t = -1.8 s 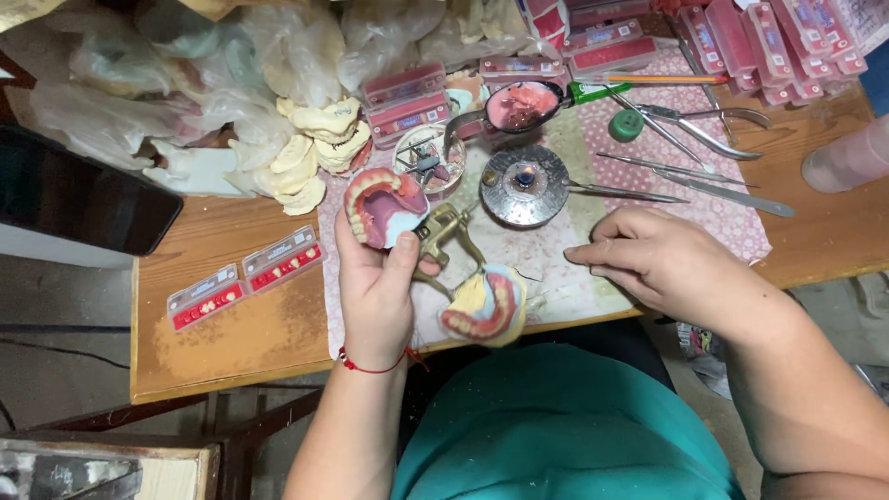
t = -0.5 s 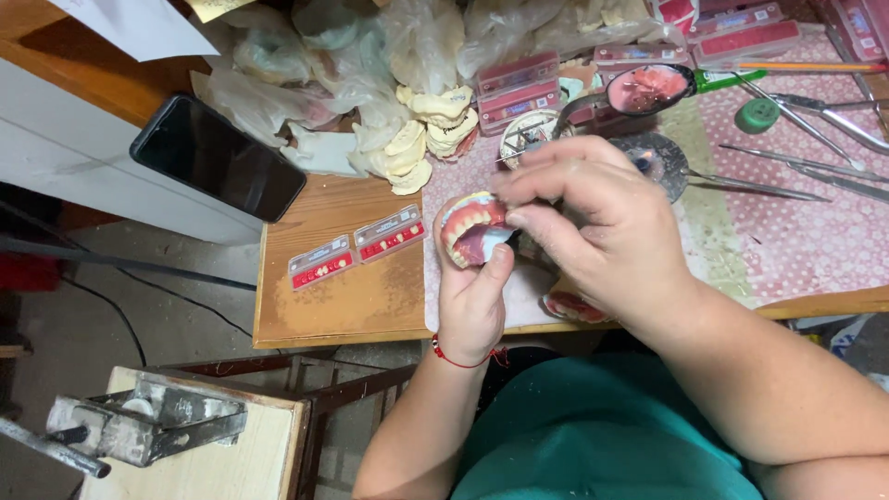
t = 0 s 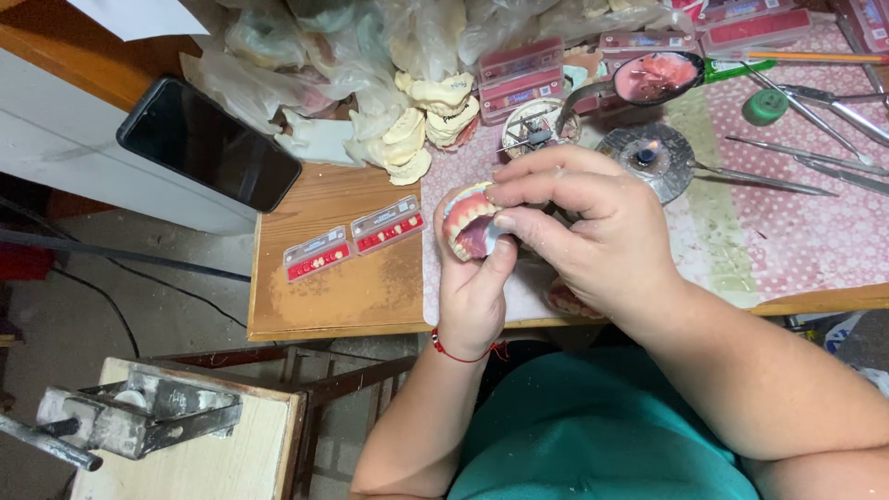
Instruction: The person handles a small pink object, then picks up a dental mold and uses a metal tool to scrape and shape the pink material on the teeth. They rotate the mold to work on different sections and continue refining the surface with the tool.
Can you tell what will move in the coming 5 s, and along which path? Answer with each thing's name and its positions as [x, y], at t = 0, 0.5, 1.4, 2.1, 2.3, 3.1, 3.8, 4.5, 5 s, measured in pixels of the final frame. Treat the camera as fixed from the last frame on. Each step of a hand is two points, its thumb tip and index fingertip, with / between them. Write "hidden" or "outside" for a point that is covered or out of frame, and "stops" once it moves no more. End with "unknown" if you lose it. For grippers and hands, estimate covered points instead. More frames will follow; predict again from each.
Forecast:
dental mold with pink wax dentures on brass articulator: [481, 231] [479, 227] [474, 226] [520, 242] [535, 251] [577, 290] [572, 271] [565, 270] [565, 269]
left hand: [506, 242]/[466, 195] [505, 240]/[474, 197] [505, 236]/[474, 194] [487, 223]/[468, 192] [503, 222]/[486, 177] [560, 269]/[561, 219] [590, 303]/[532, 219] [586, 289]/[536, 221] [587, 289]/[539, 220]
right hand: [500, 211]/[492, 197] [497, 214]/[499, 188] [492, 207]/[498, 200] [627, 256]/[591, 192] [595, 327]/[608, 212] [565, 356]/[586, 220] [564, 304]/[620, 249] [564, 300]/[598, 247] [566, 303]/[598, 249]

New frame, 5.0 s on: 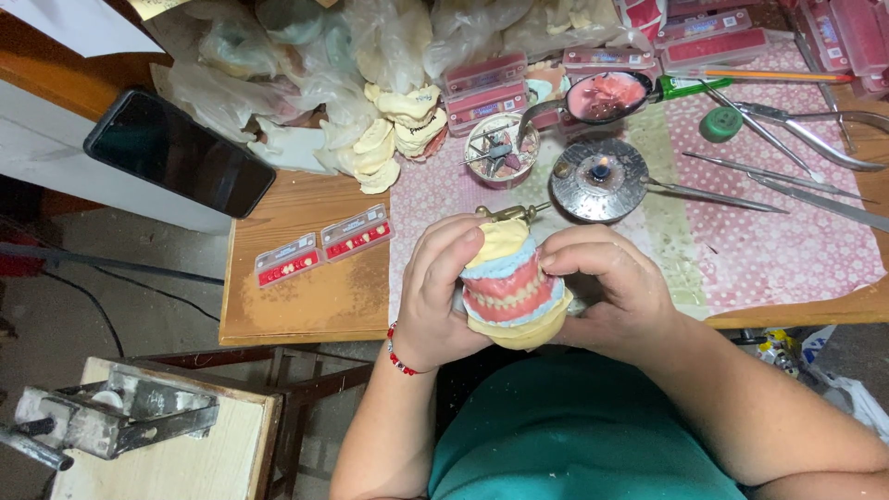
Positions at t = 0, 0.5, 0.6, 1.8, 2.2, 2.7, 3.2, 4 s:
dental mold with pink wax dentures on brass articulator: [511, 281] [510, 282] [511, 282] [509, 274] [506, 274] [506, 273] [505, 273] [469, 284]
left hand: [535, 300]/[481, 233] [533, 301]/[480, 234] [533, 300]/[480, 234] [530, 300]/[470, 230] [529, 302]/[469, 230] [532, 306]/[468, 228] [525, 304]/[463, 229] [484, 293]/[417, 254]
right hand: [512, 313]/[542, 261] [513, 312]/[544, 262] [513, 311]/[545, 261] [520, 311]/[541, 254] [521, 313]/[542, 248] [518, 312]/[541, 246] [529, 326]/[573, 226] [602, 256]/[627, 221]

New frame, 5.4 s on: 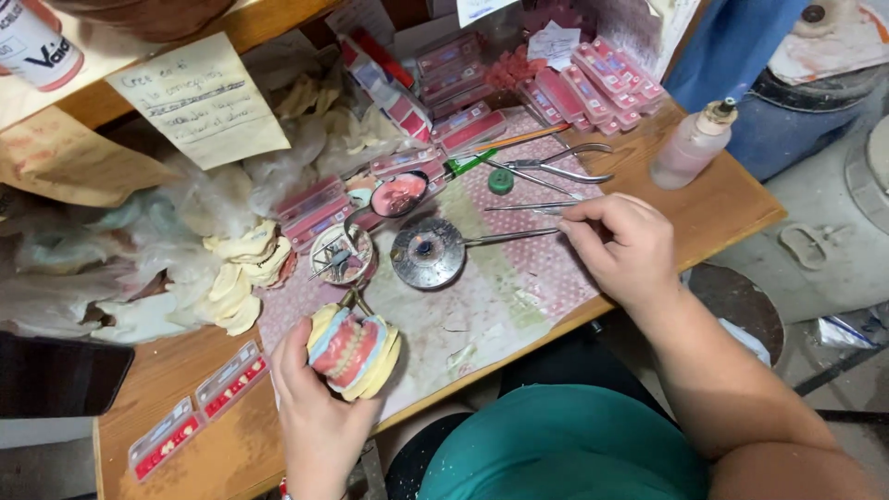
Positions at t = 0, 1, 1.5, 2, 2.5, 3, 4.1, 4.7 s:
dental mold with pink wax dentures on brass articulator: [353, 349] [284, 362] [277, 344] [294, 323] [332, 321] [334, 319] [334, 311] [336, 308]
metal wax spatula: [531, 232] [484, 243] [478, 216] [468, 200] [475, 183] [469, 184] [478, 192] [476, 193]
round metal alcohol burner: [428, 253] [426, 251] [415, 228] stops
left hand: [381, 377]/[302, 321] [354, 400]/[218, 360] [352, 371]/[194, 349] [366, 343]/[215, 322] [384, 349]/[264, 320] [384, 349]/[271, 316] [378, 335]/[272, 309] [378, 332]/[276, 304]
right hand: [560, 221]/[568, 221] [459, 284]/[489, 234] [471, 227]/[482, 204] [476, 191]/[456, 196] [492, 174]/[481, 177] [479, 178]/[470, 175] [501, 183]/[483, 183] [501, 184]/[482, 184]

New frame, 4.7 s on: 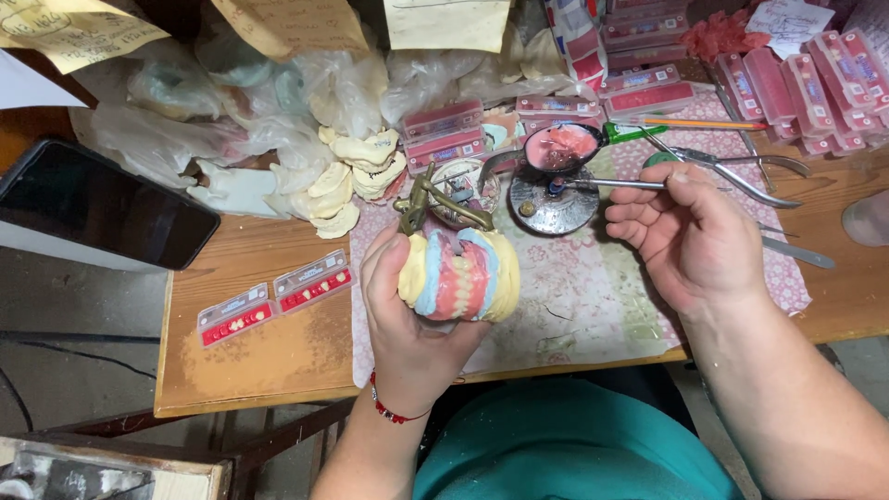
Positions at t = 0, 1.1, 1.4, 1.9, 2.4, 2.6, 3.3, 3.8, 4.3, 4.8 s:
metal wax spatula: [642, 185] [586, 249] [588, 247] [582, 246] [651, 167] [653, 171] [650, 168] [654, 179] [654, 172] [652, 172]
right hand: [671, 183]/[646, 176] [628, 245]/[598, 239] [629, 249]/[601, 241] [624, 249]/[594, 238] [679, 161]/[650, 156] [675, 167]/[650, 160] [674, 168]/[649, 159] [678, 170]/[657, 170] [680, 169]/[656, 164] [676, 170]/[650, 160]

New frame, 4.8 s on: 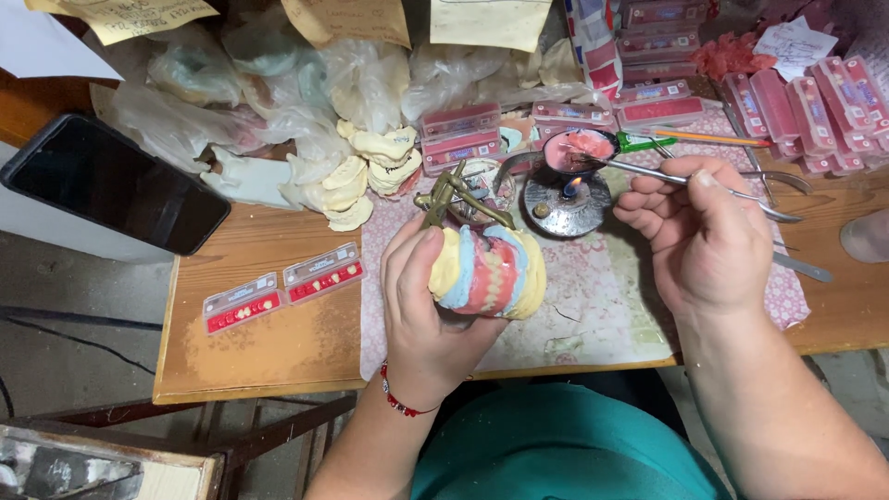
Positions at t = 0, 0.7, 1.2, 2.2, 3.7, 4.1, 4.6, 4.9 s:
metal wax spatula: [670, 178] [651, 190] [650, 192] [616, 256] [609, 300] [606, 308] [607, 319] [590, 314]
right hand: [693, 177]/[668, 167] [681, 193]/[656, 183] [684, 193]/[657, 184] [657, 268]/[624, 255] [649, 321]/[614, 298] [648, 337]/[610, 313] [647, 345]/[610, 319] [622, 360]/[587, 312]

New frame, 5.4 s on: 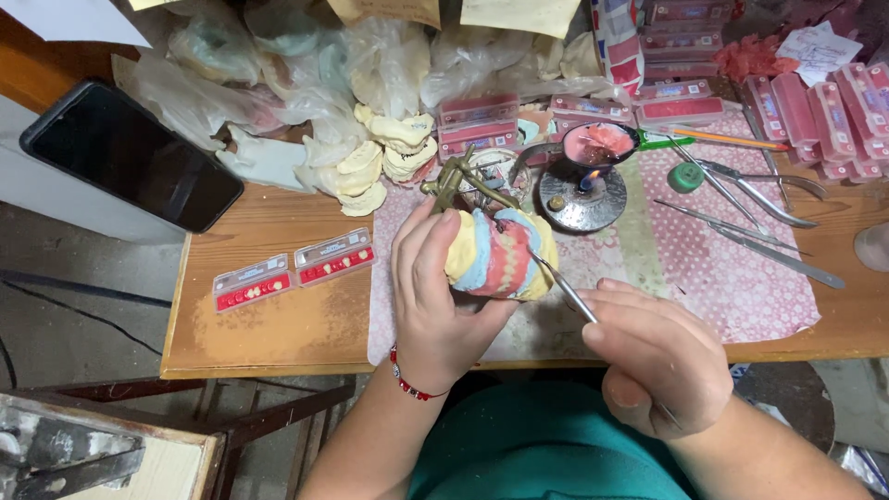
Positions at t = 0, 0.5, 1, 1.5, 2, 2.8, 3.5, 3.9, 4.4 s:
dental mold with pink wax dentures on brass articulator: [497, 246] [498, 245] [499, 250] [504, 251] [515, 272] [527, 286] [455, 290] stops
metal wax spatula: [600, 331] [597, 335] [688, 203] [697, 208] [673, 252] [658, 272] [673, 230] [695, 215] [686, 208]
left hand: [513, 270]/[450, 221] [510, 270]/[449, 219] [515, 279]/[451, 225] [524, 283]/[457, 225] [525, 309]/[471, 246] [530, 319]/[482, 271] [459, 318]/[460, 281] [454, 338]/[469, 271] [442, 327]/[474, 279]
right hand: [624, 396]/[593, 333] [615, 401]/[585, 338] [710, 208]/[687, 194] [720, 217]/[699, 201] [677, 276]/[665, 252] [641, 291]/[633, 274] [684, 241]/[682, 224] [685, 204]/[671, 201] [681, 183]/[653, 184]

